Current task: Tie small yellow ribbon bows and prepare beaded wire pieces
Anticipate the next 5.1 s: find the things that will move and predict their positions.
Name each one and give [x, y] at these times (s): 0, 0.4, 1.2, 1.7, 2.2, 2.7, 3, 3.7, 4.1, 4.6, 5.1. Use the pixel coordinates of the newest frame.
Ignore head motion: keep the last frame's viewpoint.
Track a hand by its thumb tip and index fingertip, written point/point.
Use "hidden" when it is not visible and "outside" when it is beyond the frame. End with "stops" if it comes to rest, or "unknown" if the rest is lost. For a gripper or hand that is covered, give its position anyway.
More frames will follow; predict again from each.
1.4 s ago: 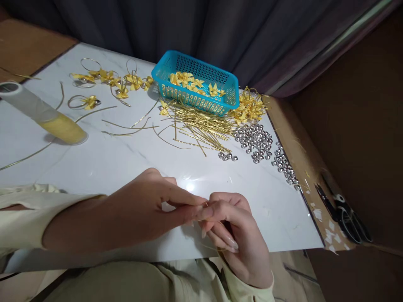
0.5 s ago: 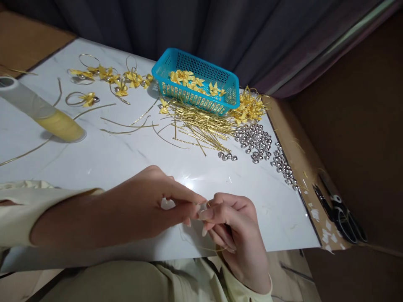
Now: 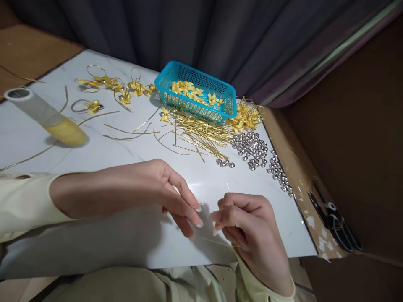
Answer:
thin yellow thread: [212, 214] [218, 193] [199, 193] [200, 190] [193, 192] [192, 193] [192, 193] [191, 194] [191, 194] [191, 188] [198, 186]
left hand: [202, 215]/[202, 220] [201, 203]/[202, 204] [195, 192]/[189, 199] [194, 195]/[190, 200] [190, 200]/[190, 204] [190, 199]/[187, 208] [191, 200]/[186, 205] [187, 199]/[184, 210] [188, 204]/[182, 208] [188, 199]/[179, 207] [190, 195]/[185, 210]
right hand: [215, 216]/[223, 231] [223, 198]/[234, 215] [212, 195]/[214, 206] [207, 187]/[223, 222] [203, 194]/[223, 222] [200, 193]/[220, 218] [200, 194]/[222, 216] [198, 193]/[217, 220] [198, 194]/[215, 222] [203, 191]/[223, 213] [208, 186]/[224, 216]

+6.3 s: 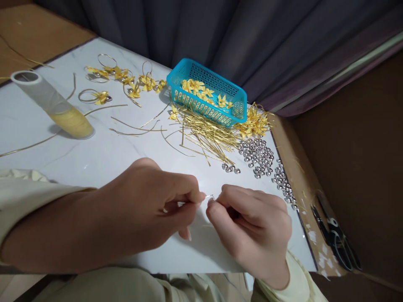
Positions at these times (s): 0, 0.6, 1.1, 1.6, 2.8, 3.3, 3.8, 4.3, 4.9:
thin yellow thread: [209, 196] [209, 196] [210, 197] [257, 216] [252, 240] [252, 243] [257, 240] [302, 244] [280, 250]
left hand: [199, 207]/[187, 223] [193, 204]/[186, 226] [198, 202]/[186, 227] [195, 193]/[197, 190] [324, 184]/[319, 179] [318, 193]/[311, 191] [332, 197]/[330, 192] [348, 272]/[304, 260] [290, 254]/[268, 262]
right hand: [218, 195]/[234, 232] [217, 197]/[235, 232] [218, 197]/[237, 233] [266, 204]/[283, 242] [261, 225]/[243, 234] [259, 225]/[246, 239] [264, 225]/[255, 231] [294, 236]/[289, 228] [387, 301]/[345, 287]

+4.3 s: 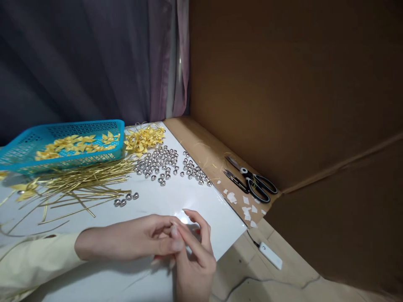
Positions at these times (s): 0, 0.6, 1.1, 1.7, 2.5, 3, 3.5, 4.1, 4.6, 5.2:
small black thread snips: [236, 181] [236, 181] [237, 180] [242, 200] [239, 196] stops
thin yellow thread: [176, 235] [164, 260] [161, 268] [161, 269] [160, 267] [160, 267] [160, 266] [161, 266] [154, 248] [33, 255]
left hand: [187, 243]/[186, 249] [167, 258]/[158, 286] [160, 270]/[151, 292] [161, 270]/[153, 291] [161, 268]/[151, 292] [162, 268]/[150, 291] [161, 267]/[151, 293] [160, 267]/[150, 292] [151, 253]/[148, 274] [26, 256]/[49, 268]
right hand: [178, 230]/[170, 225] [261, 223]/[244, 234] [242, 185]/[237, 174] [252, 204]/[243, 196] [241, 179]/[232, 158] [252, 187]/[234, 162] [276, 225]/[259, 195] [262, 220]/[258, 208] [249, 233]/[255, 218] [41, 246]/[44, 256]

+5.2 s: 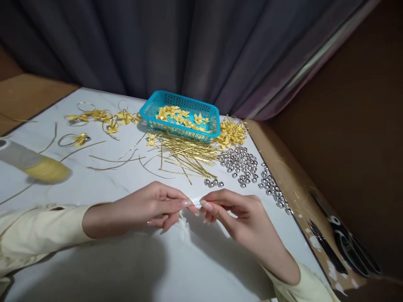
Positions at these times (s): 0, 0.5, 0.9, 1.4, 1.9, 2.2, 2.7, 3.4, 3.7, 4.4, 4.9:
thin yellow thread: [193, 205] [190, 203] [193, 197] [193, 200] [192, 200] [192, 202] [191, 206] [193, 210] stops
sewing needle: [199, 206] [200, 196] [198, 200] [199, 203] [199, 204] [200, 205] [201, 206] [201, 210] [202, 211] stops
left hand: [195, 204]/[196, 219] [192, 201]/[197, 212] [193, 197]/[199, 207] [195, 198]/[201, 205] [195, 198]/[203, 208] [195, 200]/[203, 210] [192, 205]/[197, 219] [189, 213]/[198, 225] stops
right hand: [204, 204]/[200, 210] [209, 206]/[197, 197] [209, 209]/[193, 195] [206, 210]/[189, 195] [205, 209]/[187, 195] [206, 210]/[188, 197] [225, 212]/[194, 201] [223, 217]/[198, 202] [224, 217]/[198, 204] stops

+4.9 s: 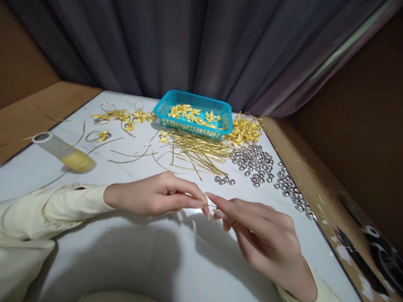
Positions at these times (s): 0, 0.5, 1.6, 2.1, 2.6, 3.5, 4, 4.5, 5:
thin yellow thread: [203, 205] [203, 205] [204, 205] [204, 197] [211, 210] [214, 224] [216, 213] [218, 209] [217, 212]
sewing needle: [212, 206] [212, 206] [213, 207] hidden hidden [210, 194] [225, 211] [226, 213] [223, 216]
left hand: [199, 205]/[209, 217] [200, 206]/[209, 218] [200, 204]/[211, 218] [204, 197]/[204, 210] [214, 210]/[224, 227] [217, 229]/[227, 246] [218, 215]/[216, 231] [217, 209]/[214, 224] [212, 207]/[218, 223]
right hand: [236, 213]/[207, 199] [237, 213]/[206, 198] [237, 214]/[207, 199] [233, 202]/[225, 176] [238, 203]/[217, 198] [220, 215]/[215, 228] [235, 203]/[223, 219] [230, 211]/[231, 211] [221, 223]/[225, 235]

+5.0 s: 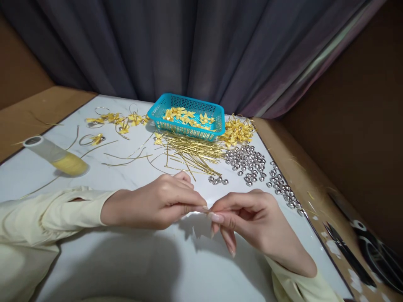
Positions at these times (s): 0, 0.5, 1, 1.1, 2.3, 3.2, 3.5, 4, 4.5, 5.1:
left hand: [201, 204]/[208, 220] [201, 206]/[207, 219] [201, 205]/[207, 218] [201, 205]/[207, 217] [199, 202]/[205, 218] [201, 205]/[204, 223] [205, 205]/[205, 223] [208, 208]/[203, 226] [206, 211]/[203, 225] [206, 213]/[198, 229]

